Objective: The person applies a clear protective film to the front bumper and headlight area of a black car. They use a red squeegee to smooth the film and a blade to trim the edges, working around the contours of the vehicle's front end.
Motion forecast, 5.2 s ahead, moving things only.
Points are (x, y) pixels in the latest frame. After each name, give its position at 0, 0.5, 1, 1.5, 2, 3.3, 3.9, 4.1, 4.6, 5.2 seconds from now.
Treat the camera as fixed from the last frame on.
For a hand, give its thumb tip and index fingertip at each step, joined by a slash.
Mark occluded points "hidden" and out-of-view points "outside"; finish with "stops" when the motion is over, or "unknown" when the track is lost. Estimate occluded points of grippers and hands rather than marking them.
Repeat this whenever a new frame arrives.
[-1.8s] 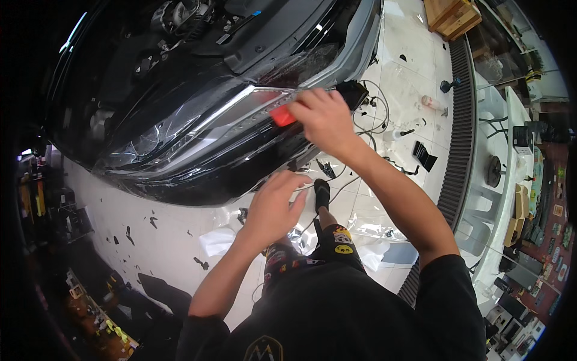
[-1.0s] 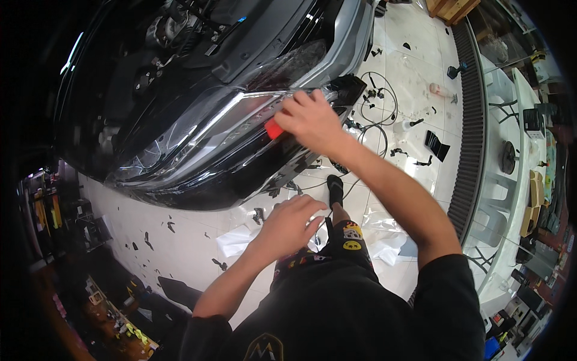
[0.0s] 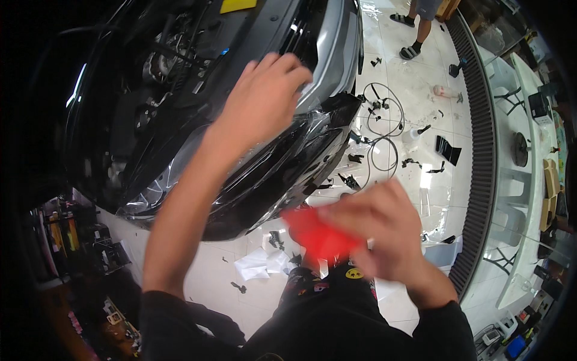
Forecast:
red squeegee: (323, 235) (350, 298) (357, 302) (357, 302) (357, 302) (252, 153) (314, 117) (275, 144) (294, 133) (284, 146)
left hand: (294, 96)/(304, 82) (307, 105)/(318, 99) (321, 100)/(323, 98) (338, 96)/(342, 85) (329, 149)/(318, 131) (341, 125)/(338, 118) stops
right hand: (348, 234)/(327, 212) (364, 314)/(357, 309) (318, 122)/(333, 98) (318, 116)/(328, 114) (342, 116)/(345, 119) (259, 127)/(247, 128) (334, 99)/(326, 98) (287, 122)/(276, 120) (312, 116)/(303, 115) (297, 129)/(288, 127)

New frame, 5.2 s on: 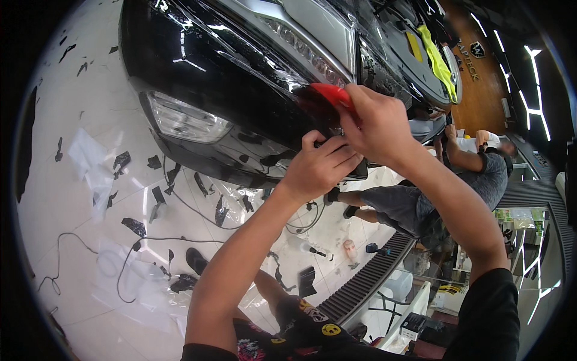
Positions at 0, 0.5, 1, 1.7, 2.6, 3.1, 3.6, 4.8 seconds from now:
red squeegee: (334, 97) (365, 101) (315, 86) (334, 116) (173, 116) stops
slim silver utility knife: (382, 17) (382, 17) (382, 17) (382, 17) (382, 17) (382, 17) (390, 29) (302, 121)
left hand: (345, 166)/(359, 158) (342, 163)/(356, 156) (339, 163)/(352, 159) (283, 240)/(300, 222) (143, 325)/(155, 324) (126, 313)/(130, 309) (56, 179)/(75, 169) outside
right hand: (345, 111)/(347, 98) (367, 115)/(369, 103) (329, 103)/(329, 92) (348, 132)/(353, 125) (155, 302)/(148, 273) (223, 323)/(215, 324) (390, 25)/(387, 28) (255, 149)/(279, 149)

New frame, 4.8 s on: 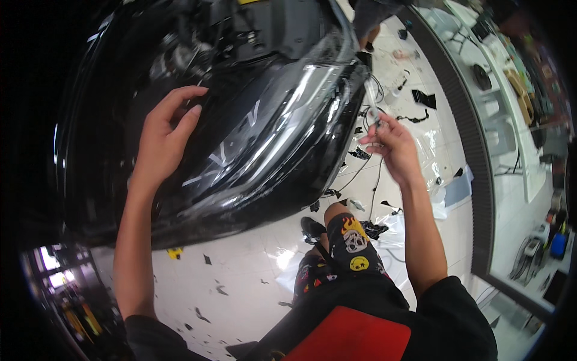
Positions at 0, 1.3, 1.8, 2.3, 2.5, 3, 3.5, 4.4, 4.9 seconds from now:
slim silver utility knife: (373, 108) (342, 89) (338, 89) (337, 88) (339, 88) (336, 88) (336, 87) (331, 97) (328, 100)
left hand: (196, 111)/(203, 92) (224, 84)/(223, 69) (222, 85)/(219, 69) unknown
right hand: (378, 128)/(373, 116) (336, 100)/(338, 101) (333, 99)/(337, 99) (333, 100)/(335, 99) (334, 100)/(336, 99) (332, 101)/(334, 100) (329, 99)/(332, 99) (325, 111)/(327, 111) (323, 114)/(324, 115)

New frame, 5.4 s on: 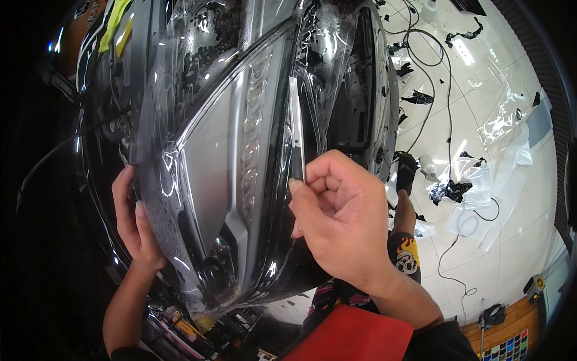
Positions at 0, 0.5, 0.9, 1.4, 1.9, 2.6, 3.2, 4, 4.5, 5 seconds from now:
slim silver utility knife: (297, 146) (294, 165) (293, 177) (292, 190) (288, 203) (285, 220) (284, 230) (283, 245) (282, 253) (280, 259)
left hand: (139, 206)/(131, 166) (138, 201)/(130, 160) (137, 199)/(131, 158) (137, 198)/(132, 155) (138, 197)/(134, 152) (137, 190)/(132, 147) (138, 190)/(132, 147) (139, 187)/(133, 145) stops
right hand: (291, 188)/(302, 193) (291, 205)/(295, 209) (290, 216)/(291, 217) (289, 227)/(288, 227) (284, 238)/(283, 238) (281, 250)/(281, 256) (279, 259)/(280, 265) (277, 270)/(279, 275) (277, 276)/(278, 281) (276, 282)/(276, 286)

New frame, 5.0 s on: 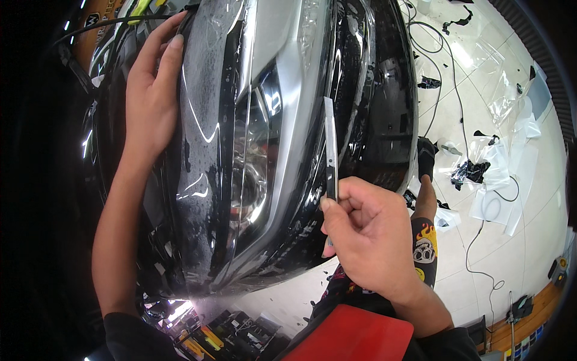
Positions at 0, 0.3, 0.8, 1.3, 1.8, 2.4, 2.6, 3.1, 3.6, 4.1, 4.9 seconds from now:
slim silver utility knife: (331, 166) (327, 175) (323, 186) (318, 199) (315, 208) (305, 222) (304, 226) (299, 231) (294, 241) (289, 247) (280, 257)
left hand: (177, 42)/(185, 19) (175, 42)/(183, 18) (176, 39)/(186, 15) (179, 36)/(189, 12) (182, 25)/(187, 10) (183, 21)/(187, 5) (185, 20)/(191, 5) (187, 11)/outside (185, 7)/outside (187, 2)/outside unknown
right hand: (324, 205)/(323, 214) (318, 215)/(318, 224) (313, 223)/(310, 232) (307, 232)/(306, 241) (303, 241)/(301, 247) (295, 252)/(293, 258) (291, 254)/(289, 261) (284, 256)/(284, 263) (278, 263)/(278, 270) (274, 267)/(272, 273) (263, 277)/(263, 278)

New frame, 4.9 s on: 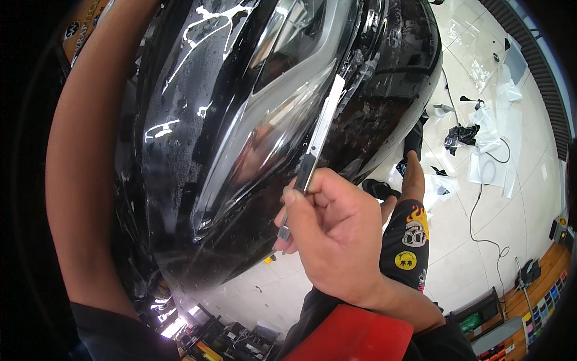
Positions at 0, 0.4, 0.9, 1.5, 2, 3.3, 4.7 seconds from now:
slim silver utility knife: (311, 154) (308, 154) (286, 172) (297, 152) (304, 142) (286, 176) (275, 195)
right hand: (284, 197)/(282, 202) (284, 196)/(283, 203) (267, 222)/(286, 226) (283, 195)/(285, 209) (285, 185)/(294, 202) (270, 217)/(269, 224) (258, 237)/(257, 239)

